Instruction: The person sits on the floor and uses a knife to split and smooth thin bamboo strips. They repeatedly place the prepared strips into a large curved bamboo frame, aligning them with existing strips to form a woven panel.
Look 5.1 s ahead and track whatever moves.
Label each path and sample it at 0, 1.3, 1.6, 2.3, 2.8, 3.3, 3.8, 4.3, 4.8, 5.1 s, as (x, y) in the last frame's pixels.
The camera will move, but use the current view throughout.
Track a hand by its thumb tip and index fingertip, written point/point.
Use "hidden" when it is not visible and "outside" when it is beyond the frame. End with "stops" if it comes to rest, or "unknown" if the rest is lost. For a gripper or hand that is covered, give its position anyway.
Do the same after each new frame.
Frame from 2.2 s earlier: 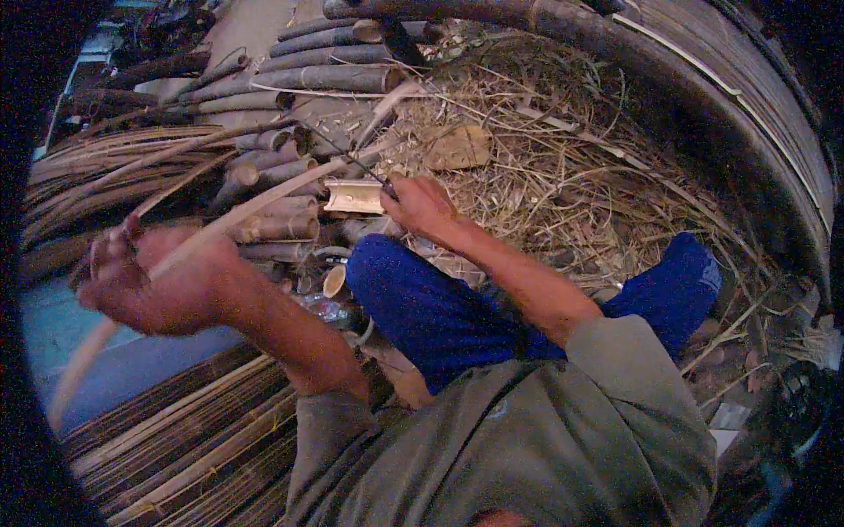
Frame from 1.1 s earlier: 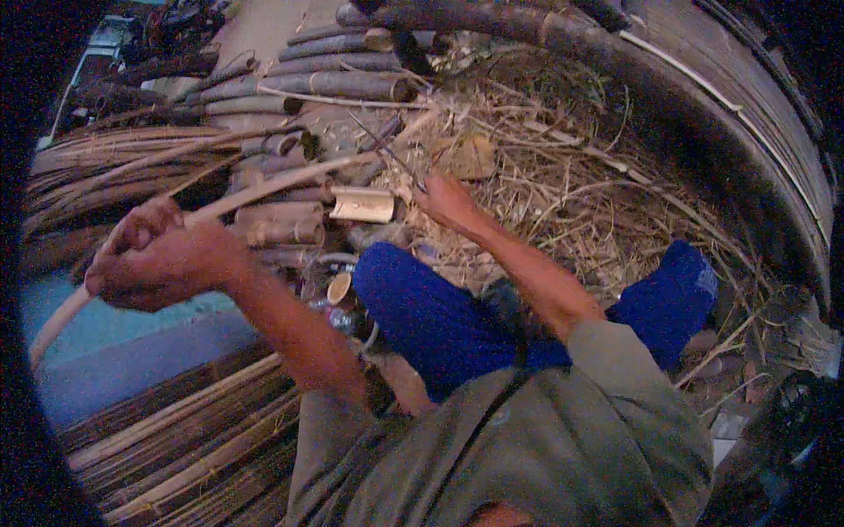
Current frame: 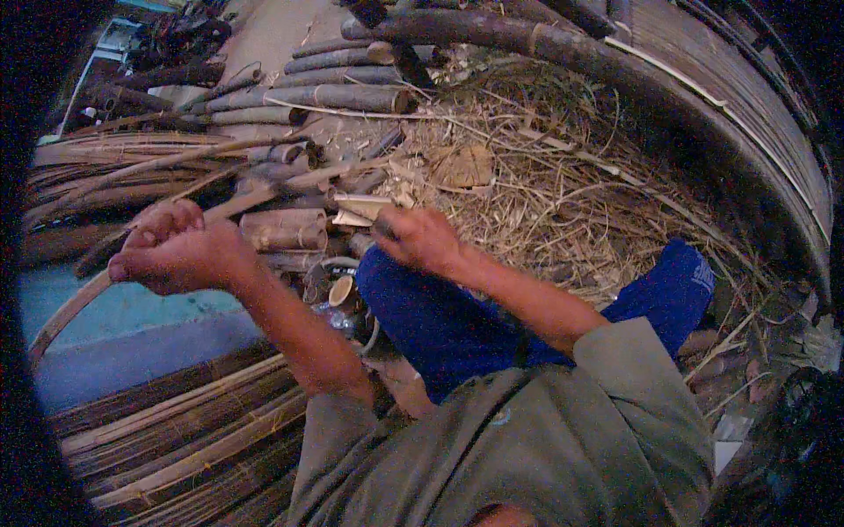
long thin bamboo strip: (222, 211) (260, 224) (268, 212) (261, 205) (276, 173) (324, 151) (334, 149) (343, 154) (337, 155) (337, 145)
long-bladed knife: (336, 204) (286, 202) (397, 189) (401, 195) (437, 181) (377, 157) (410, 169) (442, 178) (442, 185) (470, 183)
left hand: (106, 274)/(158, 237) (102, 295)/(170, 242) (102, 301)/(175, 248) (102, 291)/(173, 235) (223, 147)/(270, 147) (286, 124)/(321, 136) (265, 138)/(310, 153) (253, 150)/(301, 161) (250, 148)/(297, 160) (252, 141)/(291, 148)
right hand: (385, 228)/(395, 217) (394, 272)/(413, 256) (432, 252)/(445, 237) (426, 240)/(442, 230) (457, 221)/(468, 217) (407, 198)/(420, 192) (427, 193)/(437, 188) (452, 196)/(463, 196) (451, 207)/(462, 201) (479, 212)/(488, 209)

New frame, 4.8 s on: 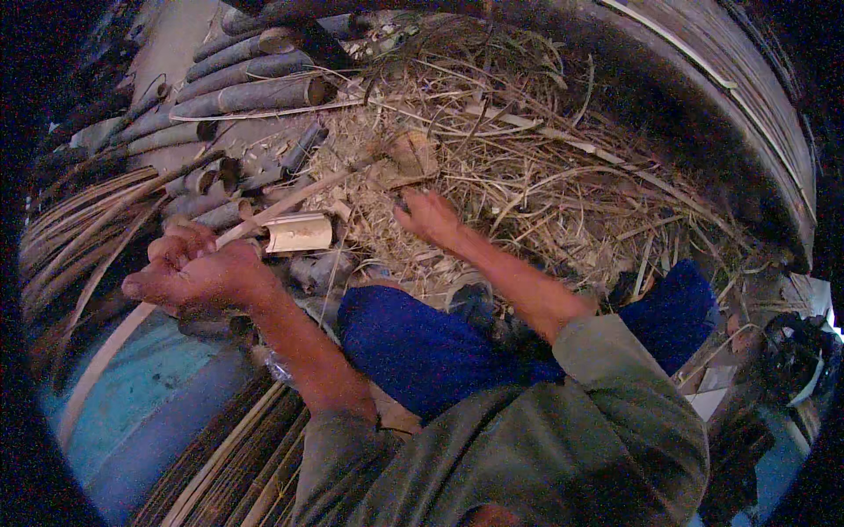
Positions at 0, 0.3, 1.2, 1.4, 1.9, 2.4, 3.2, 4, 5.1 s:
long thin bamboo strip: (227, 237) (222, 224) (204, 231) (207, 219) (232, 214) (201, 231) (115, 308) (218, 175) (275, 246)
long-bladed knife: (380, 180) (414, 171) (407, 166) (392, 178) (358, 184) (409, 153) (427, 192) (442, 235) (442, 235)
left hand: (122, 289)/(183, 263) (119, 280)/(170, 248) (128, 296)/(176, 243) (146, 267)/(183, 225) (136, 266)/(182, 232) (151, 255)/(191, 232) (82, 330)/(95, 289) (187, 194)/(212, 162) (165, 210)/(201, 214)
right hand: (395, 211)/(407, 199) (428, 209)/(438, 201) (424, 201)/(434, 193) (412, 209)/(422, 198) (390, 220)/(401, 203) (424, 193)/(435, 185) (449, 222)/(465, 200) (500, 254)/(510, 247) (459, 294)/(453, 301)

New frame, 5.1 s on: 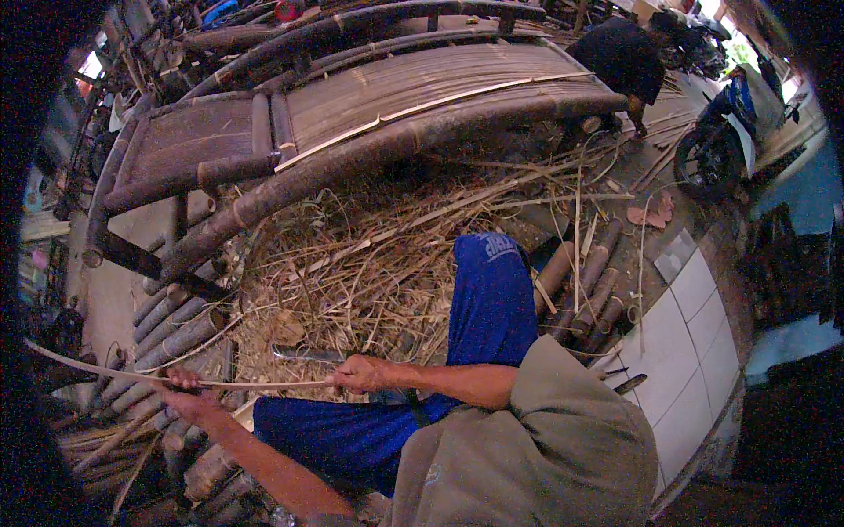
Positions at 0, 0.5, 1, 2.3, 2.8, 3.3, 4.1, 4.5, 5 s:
long thin bamboo strip: (204, 385) (131, 419) (147, 425) (159, 436) (157, 440) (164, 446) (153, 438) (157, 429) (158, 427)
long-bladed knife: (310, 356) (323, 351) (320, 350) (226, 416) (227, 384) (260, 376) (289, 345) (226, 399) (231, 401)
left hand: (149, 377)/(166, 376) (100, 427)/(113, 418) (113, 440)/(124, 433) (122, 480)/(141, 459) (117, 486)/(133, 464) (129, 495)/(142, 475) (111, 484)/(124, 462) (113, 487)/(133, 459) (111, 486)/(133, 460)
right hand: (329, 381)/(341, 393) (353, 356)/(355, 341) (359, 363)/(359, 342) (260, 427)/(263, 414) (269, 399)/(271, 386) (286, 384)/(291, 372) (310, 361)/(320, 351) (261, 410)/(257, 395) (282, 408)/(283, 393)

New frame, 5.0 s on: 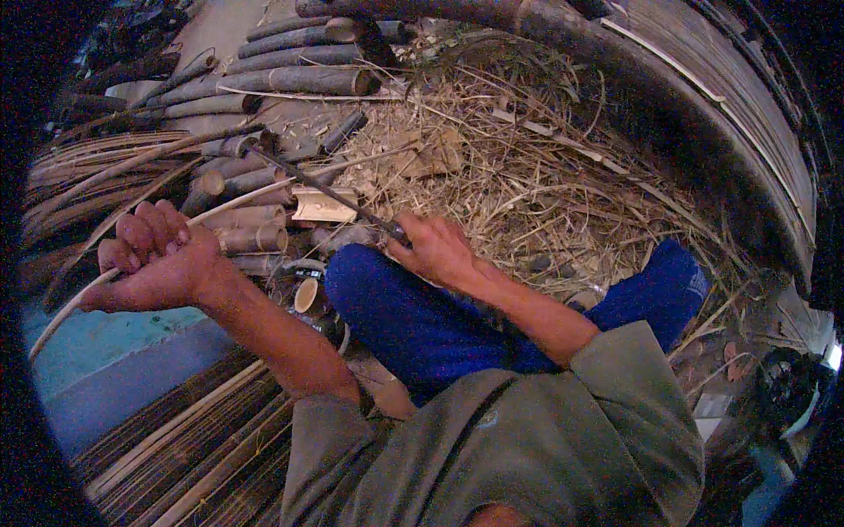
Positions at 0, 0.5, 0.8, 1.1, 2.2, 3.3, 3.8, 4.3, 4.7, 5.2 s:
long thin bamboo strip: (208, 213) (190, 211) (190, 201) (204, 204) (209, 221) (233, 212) (230, 210) (238, 182) (265, 182) (278, 180)
long-bladed knife: (332, 195) (436, 164) (382, 184) (278, 198) (331, 195) (288, 212) (411, 179) (462, 165) (469, 161) (446, 160)
left hand: (81, 318)/(134, 265) (80, 281)/(130, 243) (88, 256)/(130, 216) (94, 282)/(147, 228) (107, 291)/(154, 251) (130, 284)/(174, 236) (125, 283)/(174, 246) (254, 162)/(259, 166) (289, 161)/(287, 159) (323, 168)/(324, 171)
right hand: (391, 243)/(402, 225) (450, 202)/(464, 199) (399, 223)/(409, 210) (357, 262)/(362, 236) (380, 248)/(389, 223) (375, 245)/(387, 229) (429, 208)/(440, 200) (470, 203)/(478, 208) (484, 200)/(493, 202) (456, 197)/(470, 197)

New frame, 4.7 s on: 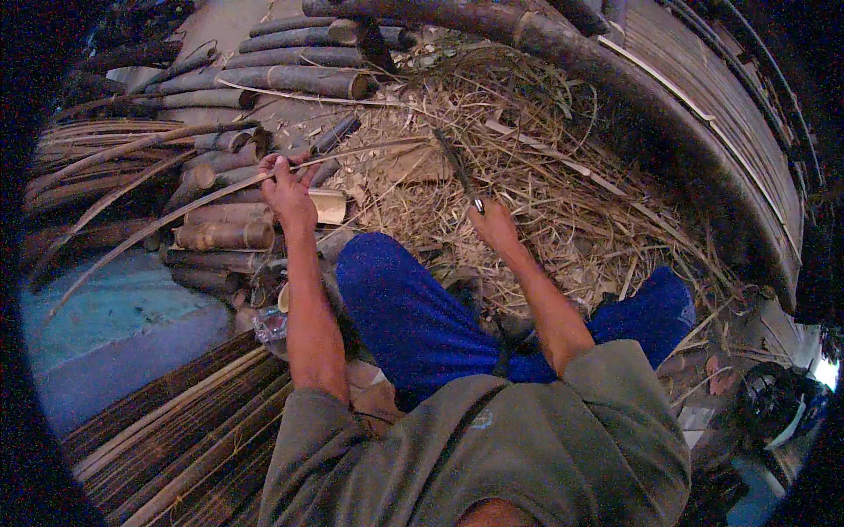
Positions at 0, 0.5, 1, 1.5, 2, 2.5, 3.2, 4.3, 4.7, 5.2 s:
long thin bamboo strip: (257, 178) (270, 178) (284, 185) (284, 176) (288, 178) (289, 177) (287, 185) (289, 183) (293, 150) (447, 116)
long-bladed knife: (459, 171) (436, 168) (457, 160) (467, 167) (449, 158) (436, 150) (433, 148) (435, 143) (432, 143) hidden
left hand: (282, 159)/(280, 157) (315, 168)/(316, 172) (366, 161)/(365, 157) (354, 164)/(347, 157) (376, 157)/(365, 156) (378, 149)/(367, 153) (382, 154)/(372, 160) (379, 156)/(369, 161) (349, 134)/(339, 138) (533, 116)/(523, 101)
right hand: (471, 210)/(480, 213) (444, 205)/(457, 206) (462, 199)/(470, 205) (472, 206)/(484, 210) (459, 204)/(469, 204) (441, 191)/(453, 192) (436, 187)/(451, 184) (439, 188)/(448, 191) (426, 187)/(436, 194) (408, 134)/(401, 121)

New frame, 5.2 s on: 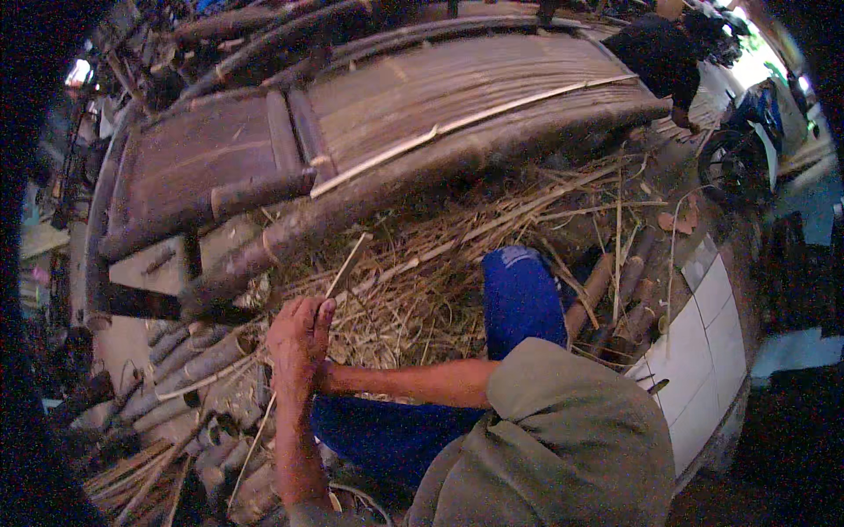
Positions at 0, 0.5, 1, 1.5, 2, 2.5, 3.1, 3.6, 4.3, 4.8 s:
long thin bamboo strip: (287, 366) (387, 197) (386, 164) (409, 76) (429, 52) (431, 44) stops
left hand: (325, 310)/(313, 306) (309, 354)/(301, 361) (333, 235)/(316, 231) (398, 86)/(390, 83) (419, 57)/(413, 55) (408, 61)/(399, 59) (406, 51)/(391, 48) stops
right hand: (289, 376)/(279, 370) (448, 90)/(438, 106) (463, 124)/(474, 105) (467, 128)/(476, 111) (472, 131)/(479, 115) (474, 140)/(481, 122) (461, 36)/(469, 30) (460, 35)/(474, 42) (461, 37)/(474, 44) (470, 38)/(483, 44)

